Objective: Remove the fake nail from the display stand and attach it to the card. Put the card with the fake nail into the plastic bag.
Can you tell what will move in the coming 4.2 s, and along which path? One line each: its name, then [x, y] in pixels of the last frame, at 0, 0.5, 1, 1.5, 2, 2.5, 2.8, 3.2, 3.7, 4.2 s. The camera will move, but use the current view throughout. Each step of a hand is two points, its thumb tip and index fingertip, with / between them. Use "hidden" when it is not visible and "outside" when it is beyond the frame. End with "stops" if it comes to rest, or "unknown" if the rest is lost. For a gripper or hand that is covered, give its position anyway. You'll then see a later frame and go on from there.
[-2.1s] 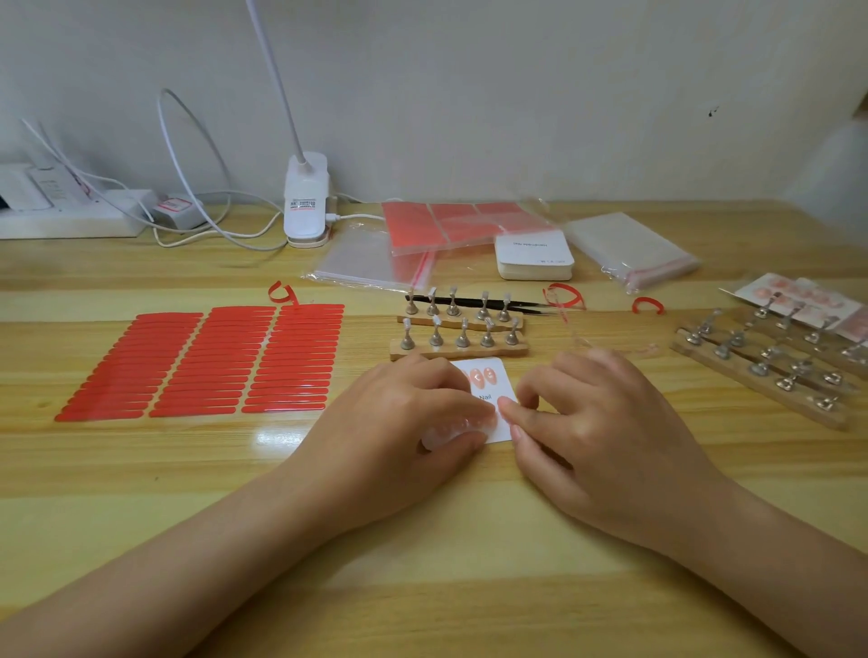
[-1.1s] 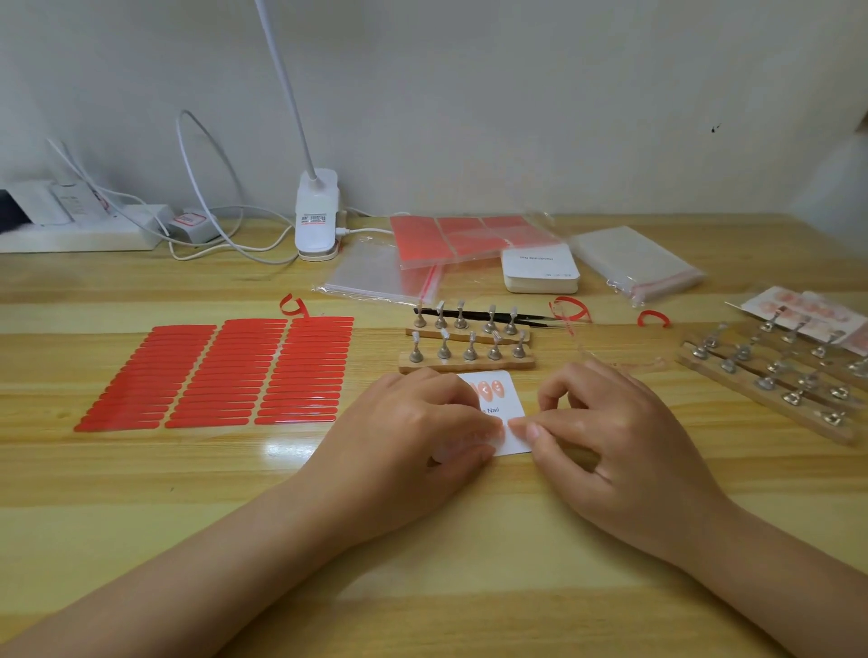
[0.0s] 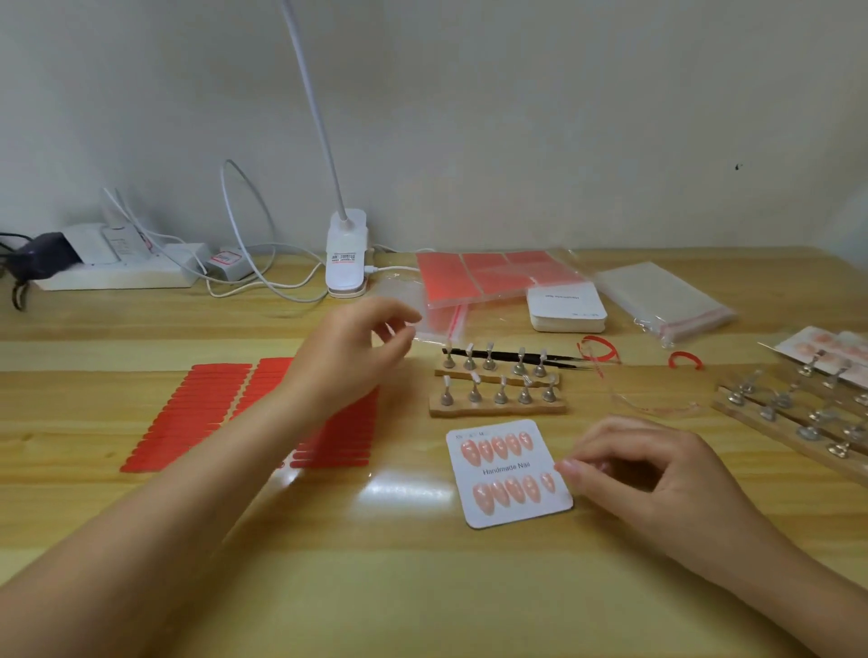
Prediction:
clear self-seal plastic bag: hidden hidden hidden [402, 304] [403, 305] [472, 279] [472, 295] [509, 219] [460, 276] [485, 273]
left hand: [409, 326]/[421, 318] [445, 331]/[445, 313] [435, 320]/[436, 310] [427, 308]/[433, 295] [434, 334]/[437, 290] [420, 317]/[438, 298] [417, 316]/[435, 296] [417, 332]/[434, 300] [401, 272]/[403, 275] [371, 244]/[351, 209]
right hand: [563, 477]/[559, 487] [551, 349]/[554, 376] [470, 299]/[451, 315] [450, 318]/[428, 308] [446, 307]/[451, 304] [511, 254]/[527, 250] [504, 292]/[512, 271] [546, 187]/[544, 180] [493, 231]/[495, 243] [520, 251]/[520, 262]

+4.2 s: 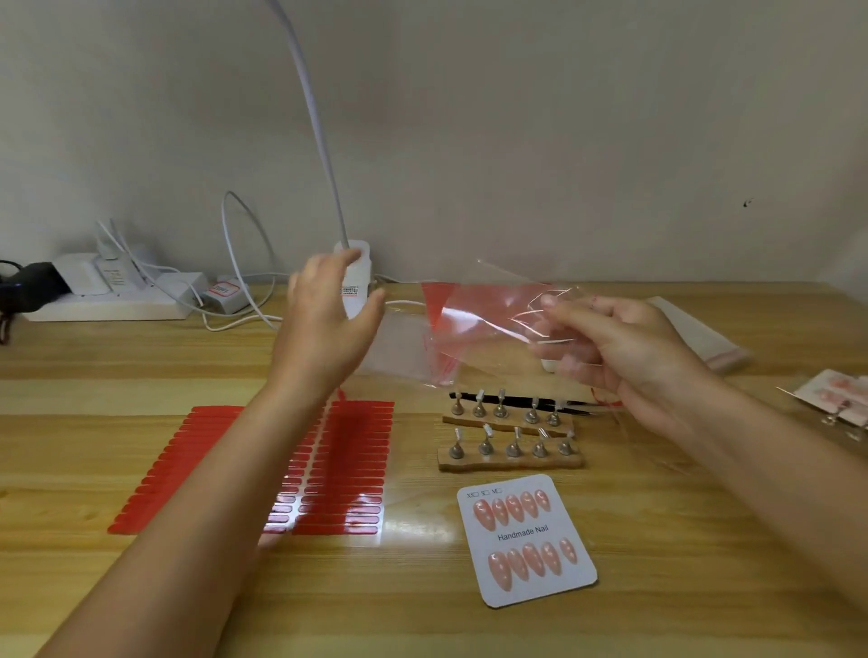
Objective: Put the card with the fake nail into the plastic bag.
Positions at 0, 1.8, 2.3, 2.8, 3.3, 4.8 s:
white card with pink fake nails: [525, 537] hidden hidden hidden [586, 575] [520, 544]
clear self-seal plastic bag: [499, 320] hidden hidden hidden [484, 522] [500, 553]

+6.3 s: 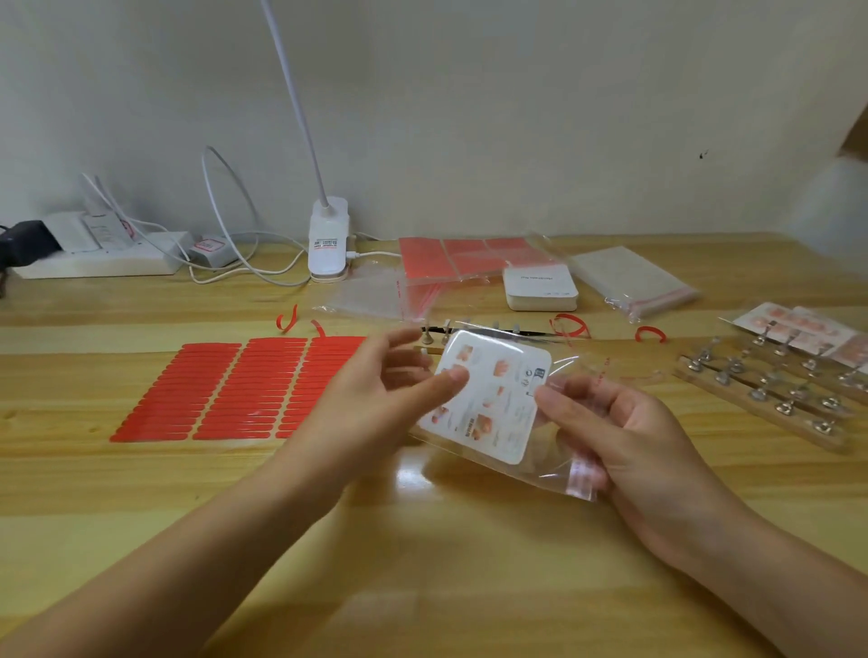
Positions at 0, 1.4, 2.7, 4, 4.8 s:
white card with pink fake nails: [484, 396] [353, 404] stops
clear self-seal plastic bag: [502, 410] [361, 423] [338, 414] stops
left hand: [468, 375]/[438, 324] [353, 394]/[375, 333] [337, 470]/[355, 452] [331, 464]/[358, 447] [330, 464]/[360, 443]
right hand: [540, 411]/[521, 401] [449, 479]/[436, 484] [297, 500]/[312, 496] [297, 499]/[309, 491] [300, 489]/[319, 494]

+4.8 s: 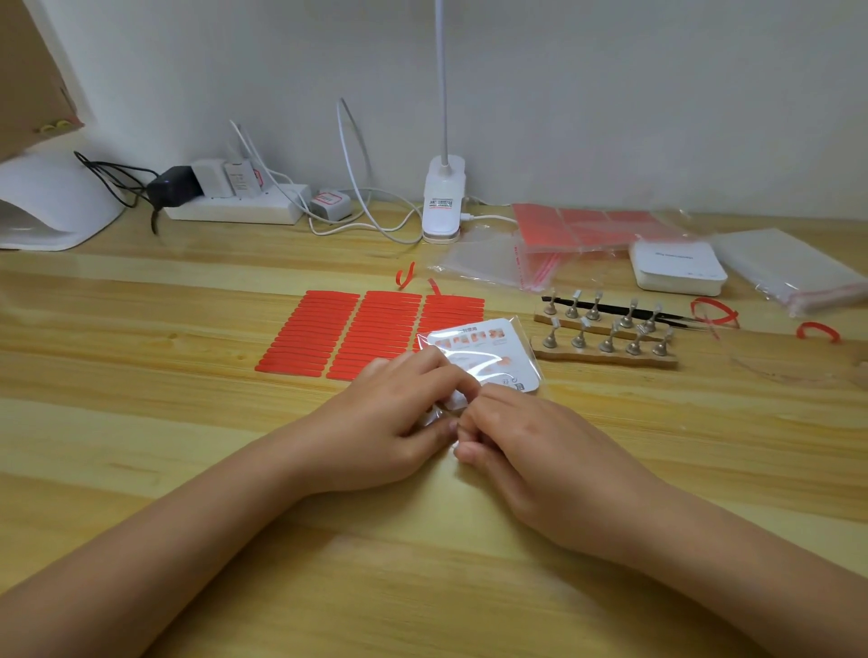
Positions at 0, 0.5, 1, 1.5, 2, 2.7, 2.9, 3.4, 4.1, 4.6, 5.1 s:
white card with pink fake nails: [481, 362] [480, 362] [489, 361] [489, 359] [485, 362] [482, 359] [483, 361] [515, 397] [554, 383] [559, 386] [560, 392]
clear self-seal plastic bag: [480, 373] [479, 380] [494, 383] [495, 380] [495, 382] [491, 376] [491, 375] [520, 397] [560, 383] [568, 386] [571, 390]
thin translucent peel-off strip: hidden [515, 402] [738, 233] [774, 284] [745, 280] [771, 315] [779, 325] [798, 352] stops
left hand: [465, 420]/[489, 405] [472, 424]/[495, 421] [480, 417]/[493, 415] [464, 425]/[473, 436] [478, 410]/[462, 421] [469, 412]/[466, 416] [478, 413]/[471, 420] [566, 446]/[598, 382] [591, 443]/[597, 327] [581, 449]/[580, 327] [596, 442]/[587, 326]
right hand: [441, 439]/[461, 447] [513, 382]/[510, 410] [721, 193]/[716, 238] [722, 265]/[735, 294] [739, 246]/[721, 244] [735, 277]/[724, 227] [658, 280]/[638, 262] [581, 424]/[548, 414] [600, 368]/[629, 421] [596, 378]/[605, 397] [598, 374]/[592, 379]

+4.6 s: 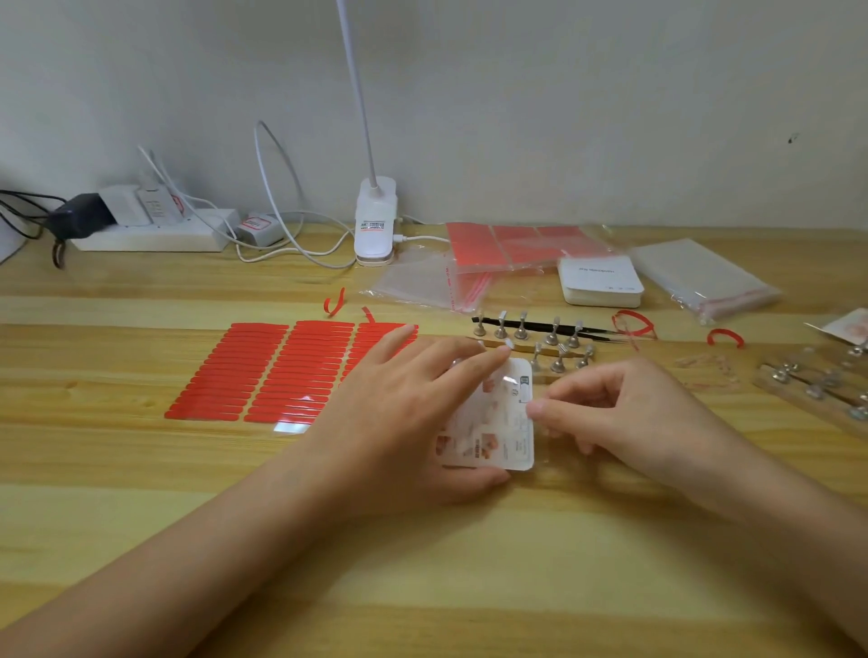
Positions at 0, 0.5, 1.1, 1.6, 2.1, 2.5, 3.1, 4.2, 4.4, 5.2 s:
white card with pink fake nails: [481, 414] [481, 420] [479, 398] [517, 463] [524, 459] [533, 464] [529, 465] [524, 470] [525, 470] [538, 458]
clear self-seal plastic bag: [488, 414] [490, 419] [487, 396] [515, 459] [523, 455] [530, 460] [525, 462] [520, 470] [519, 471] [534, 460]
left hand: [505, 477]/[501, 351] [517, 471]/[507, 350] [541, 440]/[480, 295] [515, 409]/[505, 375] [506, 410]/[513, 400] [489, 418]/[513, 407] [479, 415]/[513, 381] [453, 424]/[476, 445] [452, 426]/[471, 450] [496, 449]/[484, 452]
right hand: [513, 405]/[520, 425] [512, 402]/[507, 407] [512, 398]/[516, 378] [537, 408]/[522, 405] [537, 403]/[514, 386] [549, 407]/[522, 394] [563, 416]/[531, 391] [565, 427]/[575, 457] [566, 424]/[578, 453] [551, 439]/[559, 433]

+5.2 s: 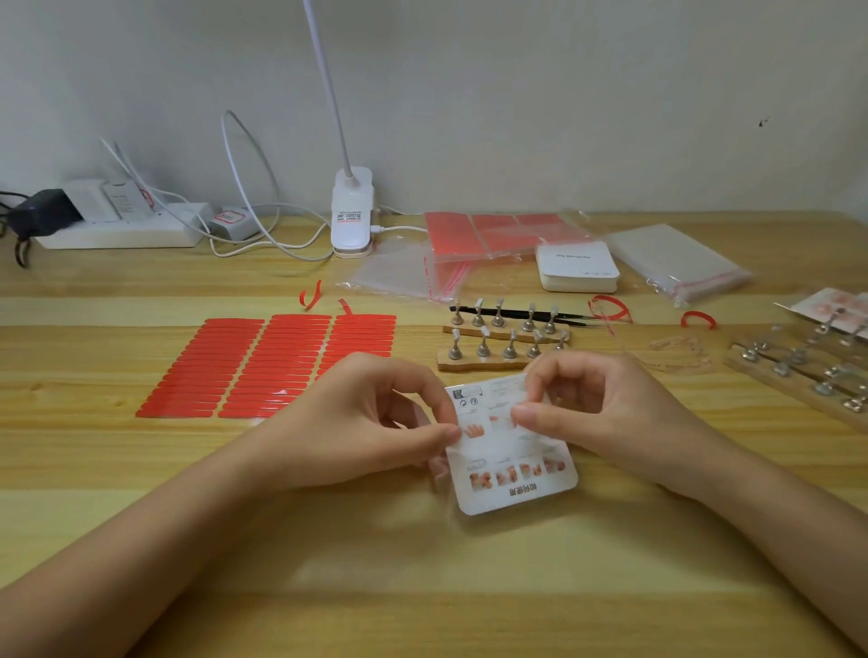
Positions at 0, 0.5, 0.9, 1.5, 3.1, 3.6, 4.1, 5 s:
white card with pink fake nails: [509, 442] [512, 419] [493, 405] [500, 406] [669, 331] outside outside outside
clear self-seal plastic bag: [505, 444] [508, 421] [491, 408] [496, 406] [662, 332] outside outside outside
left hand: [466, 434]/[456, 438] [481, 427]/[461, 408] [448, 409]/[435, 387] [450, 395]/[454, 321] unknown
right hand: [520, 422]/[530, 417] [495, 413]/[522, 340] [530, 391]/[492, 360] [528, 403]/[497, 393] [715, 323]/[691, 356] outside [823, 226]/[820, 228] [574, 278]/[576, 269]

